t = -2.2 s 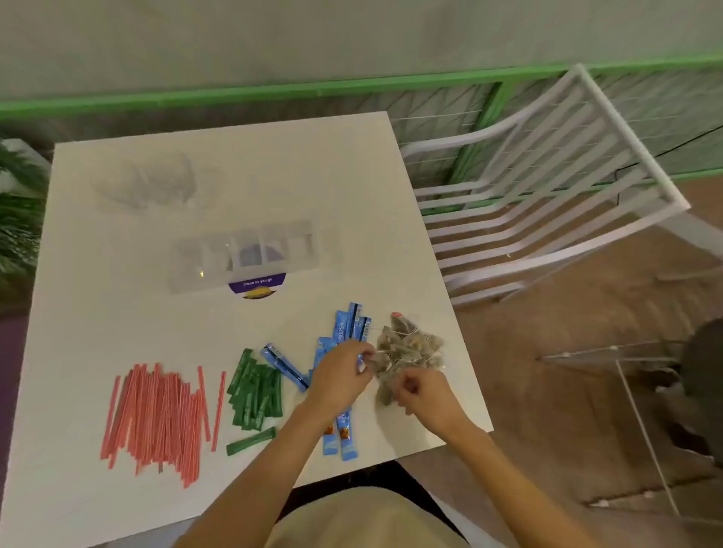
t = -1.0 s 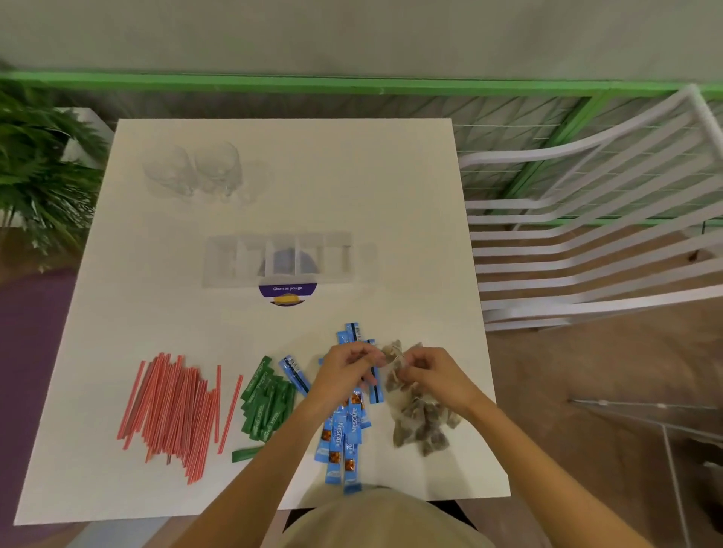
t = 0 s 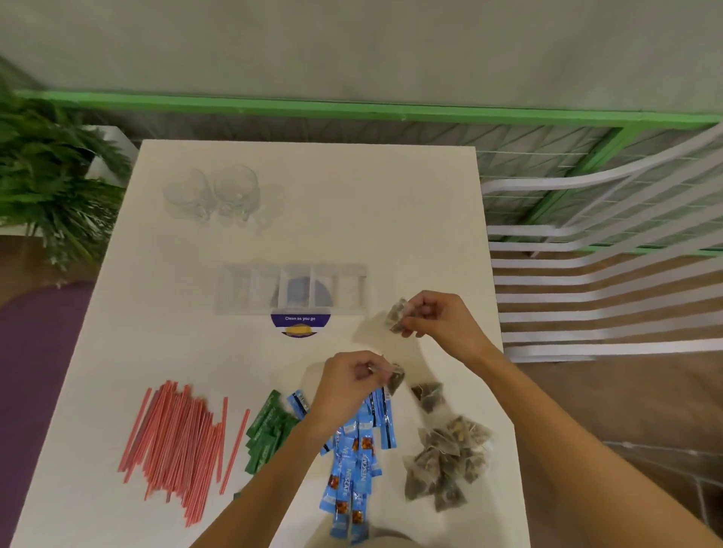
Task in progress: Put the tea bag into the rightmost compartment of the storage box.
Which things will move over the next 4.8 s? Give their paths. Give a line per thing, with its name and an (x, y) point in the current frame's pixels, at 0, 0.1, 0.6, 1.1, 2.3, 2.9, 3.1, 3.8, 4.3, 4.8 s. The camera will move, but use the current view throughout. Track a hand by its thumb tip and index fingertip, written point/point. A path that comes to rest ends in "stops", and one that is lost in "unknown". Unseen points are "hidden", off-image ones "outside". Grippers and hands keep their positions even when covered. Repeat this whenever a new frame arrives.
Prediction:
clear plastic storage box: (291, 289) (291, 289) (291, 289) (291, 289) (300, 286) (305, 298) (304, 310) (290, 313) stops
pyramid tea bag: (399, 315) (384, 298) (352, 280) (349, 290) hidden hidden hidden hidden hidden hidden
pyramid tea bag: (394, 377) (389, 374) (366, 350) (353, 325) (352, 288) (351, 297) (349, 310) (355, 315) stops
pyramid tea bag: (428, 394) (428, 394) (428, 394) (428, 394) (428, 394) (428, 394) (428, 394) (429, 394) (424, 408) (409, 393)
left hand: (388, 376)/(393, 370) (382, 374)/(388, 368) (358, 347)/(361, 342) (342, 323)/(343, 318) (305, 303)/(296, 263) (247, 322)/(246, 266) (244, 336)/(243, 280) (354, 346)/(366, 342) (415, 410)/(419, 383) (411, 396)/(419, 389)
right hand: (404, 324)/(407, 321) (392, 305)/(394, 301) (361, 281)/(356, 283) (366, 288)/(361, 293) (360, 283)/(362, 265) (359, 323)/(366, 272) (359, 338)/(364, 286) (428, 406)/(432, 379) (434, 405)/(427, 405) (418, 396)/(416, 394)

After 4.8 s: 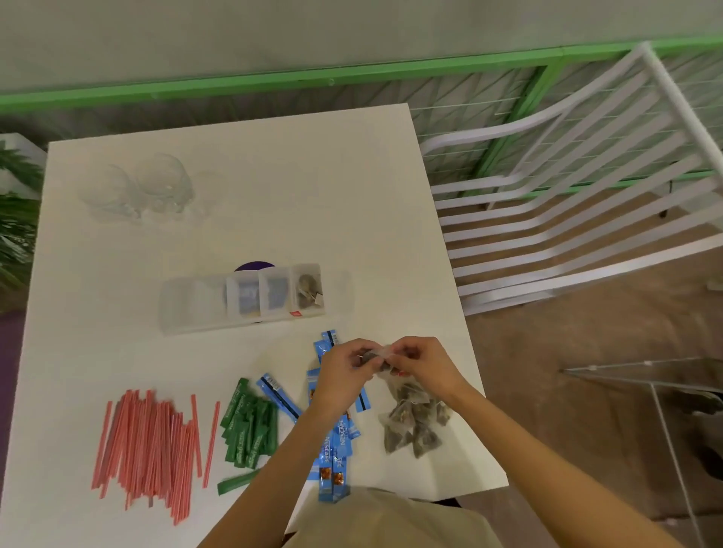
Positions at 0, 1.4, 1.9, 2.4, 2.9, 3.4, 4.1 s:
pyramid tea bag: hidden (410, 421) (412, 422) (399, 402) (342, 331) (316, 295) (307, 295)
pyramid tea bag: hidden (425, 388) (418, 381) (419, 365) (389, 339) (345, 291) (317, 293)
left hand: (382, 360)/(387, 353) (390, 404)/(399, 399) (409, 417)/(409, 419) (403, 390)/(401, 400) (335, 321)/(337, 327) (313, 272)/(308, 271) (299, 292)/(303, 281)
right hand: (388, 360)/(387, 358) (416, 402)/(420, 390) (430, 381)/(431, 385) (436, 359)/(435, 364) (397, 338)/(400, 337) (345, 285)/(347, 279) (326, 291)/(317, 286)

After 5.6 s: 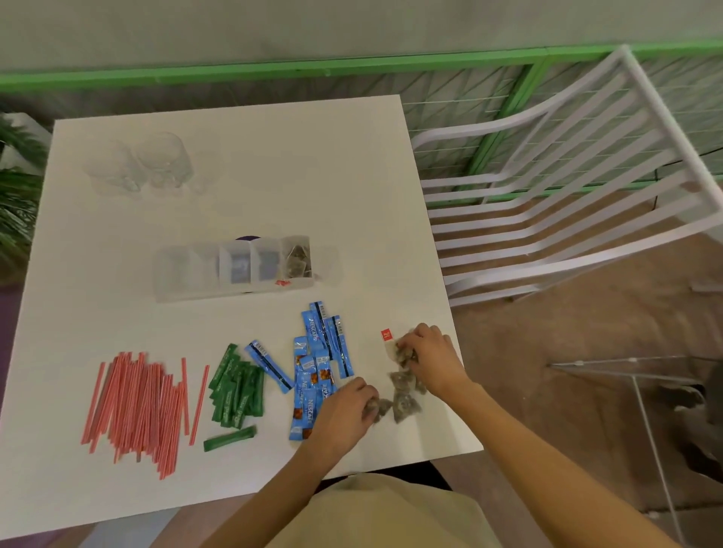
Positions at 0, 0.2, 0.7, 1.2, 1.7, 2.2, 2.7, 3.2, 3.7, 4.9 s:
pyramid tea bag: (378, 408) (381, 406) (367, 379) (327, 321) (290, 262) (289, 252) (290, 259) hidden hidden hidden
pyramid tea bag: (403, 354) (399, 354) (395, 347) (368, 313) (322, 269) (303, 263) stops
pyramid tea bag: (402, 382) (402, 382) (402, 382) (402, 382) (402, 382) (402, 382) (402, 382) (402, 382) (402, 382) (377, 365)
pyramid tea bag: hidden hidden hidden (410, 358) (410, 358) (410, 358) (410, 358) (410, 358) (410, 358) (385, 324)
left hand: (378, 402)/(379, 396) (376, 399)/(376, 404) (359, 371)/(360, 377) (318, 319)/(322, 324) (287, 260)/(279, 257) (287, 247)/(284, 239) (291, 246)/(287, 244) (286, 271)/(293, 266) (367, 356)/(374, 352) (371, 358)/(371, 364)
right hand: (412, 358)/(399, 341) (404, 352)/(400, 346) (400, 343)/(400, 353) (367, 303)/(364, 310) (319, 268)/(325, 268) (311, 262)/(311, 262) (300, 260)/(299, 258) (302, 264)/(300, 250) (410, 328)/(408, 322) (392, 325)/(397, 326)

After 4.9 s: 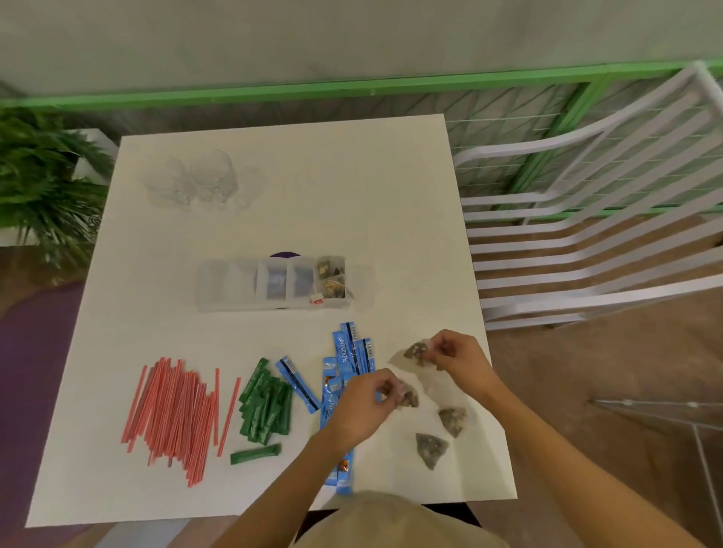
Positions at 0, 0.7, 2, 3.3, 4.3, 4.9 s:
pyramid tea bag: (407, 395) (326, 289) (327, 288) hidden hidden hidden
pyramid tea bag: (418, 353) (358, 285) (329, 272) hidden hidden hidden
pyramid tea bag: (430, 449) (430, 449) (430, 449) (430, 449) (429, 444) (339, 341)
pyramid tea bag: (453, 420) (453, 420) (453, 420) (453, 420) (448, 415) (382, 341)
left hand: (401, 389)/(401, 394) (321, 290)/(317, 289) (324, 289)/(327, 287) (362, 315)/(360, 287) (428, 439)/(428, 430) (346, 343)/(339, 342)
right hand: (425, 354)/(430, 357) (364, 287)/(367, 282) (334, 269)/(332, 272) (457, 396)/(450, 385) (457, 411)/(452, 418) (388, 340)/(386, 343)

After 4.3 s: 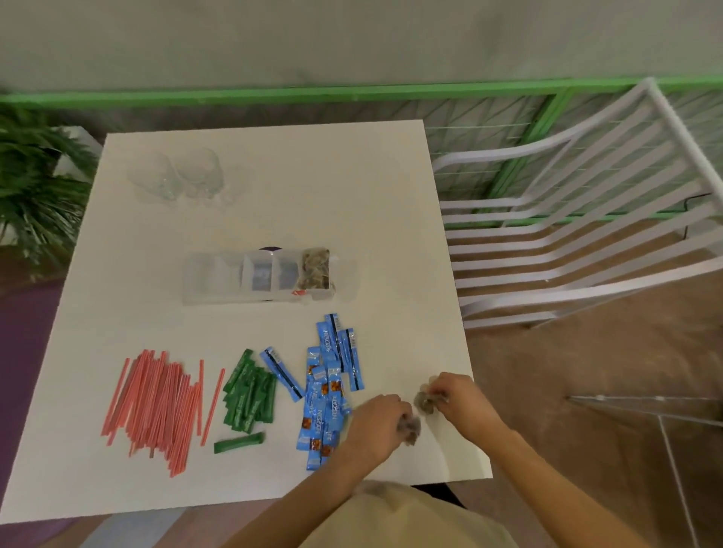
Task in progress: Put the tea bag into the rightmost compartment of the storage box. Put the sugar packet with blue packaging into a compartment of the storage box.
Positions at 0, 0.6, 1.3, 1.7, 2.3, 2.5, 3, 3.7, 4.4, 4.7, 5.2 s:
pyramid tea bag: (409, 427) (323, 328) (300, 258) (310, 264) (315, 266) (318, 267) hidden hidden hidden hidden hidden
pyramid tea bag: (427, 400) (364, 327) (321, 272) (320, 276) hidden hidden hidden hidden hidden hidden hidden
blue stick packet: (282, 374) (282, 374) (282, 374) (282, 374) (282, 374) (282, 374) (282, 374) (290, 383) (283, 352) (266, 286) (275, 252)
blue stick packet: (352, 359) (352, 359) (352, 359) (352, 359) (352, 359) (352, 359) (352, 359) (359, 363) (319, 336) (293, 276) (288, 249)
left hand: (409, 422)/(408, 415) (329, 330)/(323, 329) (297, 258)/(299, 252) (306, 257)/(307, 261) (314, 259)/(315, 253) (314, 260)/(317, 257) (279, 309)/(286, 303) (277, 364)/(274, 358) (279, 339)/(275, 335) (260, 279)/(256, 270) (270, 246)/(272, 240)
right hand: (436, 395)/(431, 403) (370, 326)/(368, 329) (328, 270)/(325, 274) (326, 274)/(325, 279) (341, 272)/(346, 278) (353, 286)/(353, 296) (354, 351)/(367, 358) (363, 364)/(364, 366) (319, 338)/(327, 339) (297, 272)/(300, 279) (292, 241)/(295, 247)

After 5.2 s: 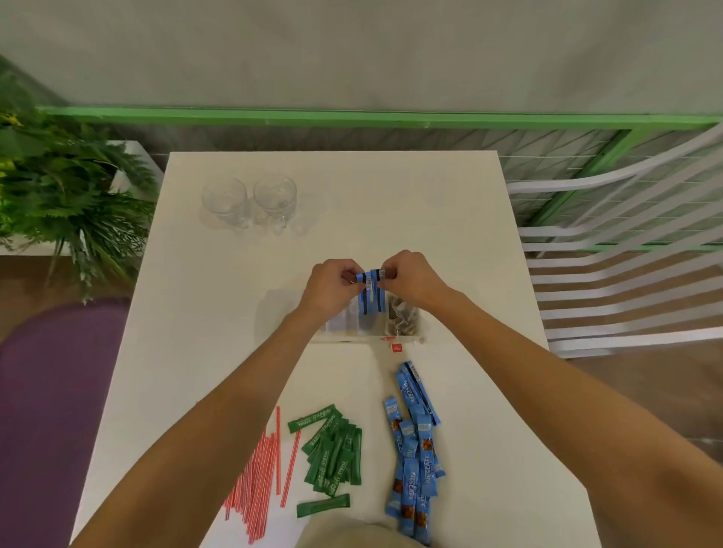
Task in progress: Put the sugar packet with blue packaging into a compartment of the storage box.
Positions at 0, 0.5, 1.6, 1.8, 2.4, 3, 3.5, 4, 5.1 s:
blue stick packet: (394, 420) (394, 420) (394, 424) (392, 424) (380, 375) (366, 297) stops
blue stick packet: (421, 391) (421, 391) (415, 379) (426, 388) (401, 356) (378, 291) (379, 297) stops
left hand: (360, 288)/(364, 282) (362, 283)/(363, 268) (396, 412)/(393, 399) (390, 403)/(391, 404) (373, 359)/(374, 356) (358, 281)/(363, 278) (360, 287)/(364, 284) (360, 292)/(362, 283) (404, 397)/(394, 375)
right hand: (384, 283)/(388, 289) (383, 283)/(384, 274) (426, 392)/(429, 395) (429, 388)/(431, 395) (409, 359)/(413, 364) (386, 288)/(387, 291) (389, 292)/(388, 296) (398, 291)/(396, 285) (426, 421)/(429, 420)

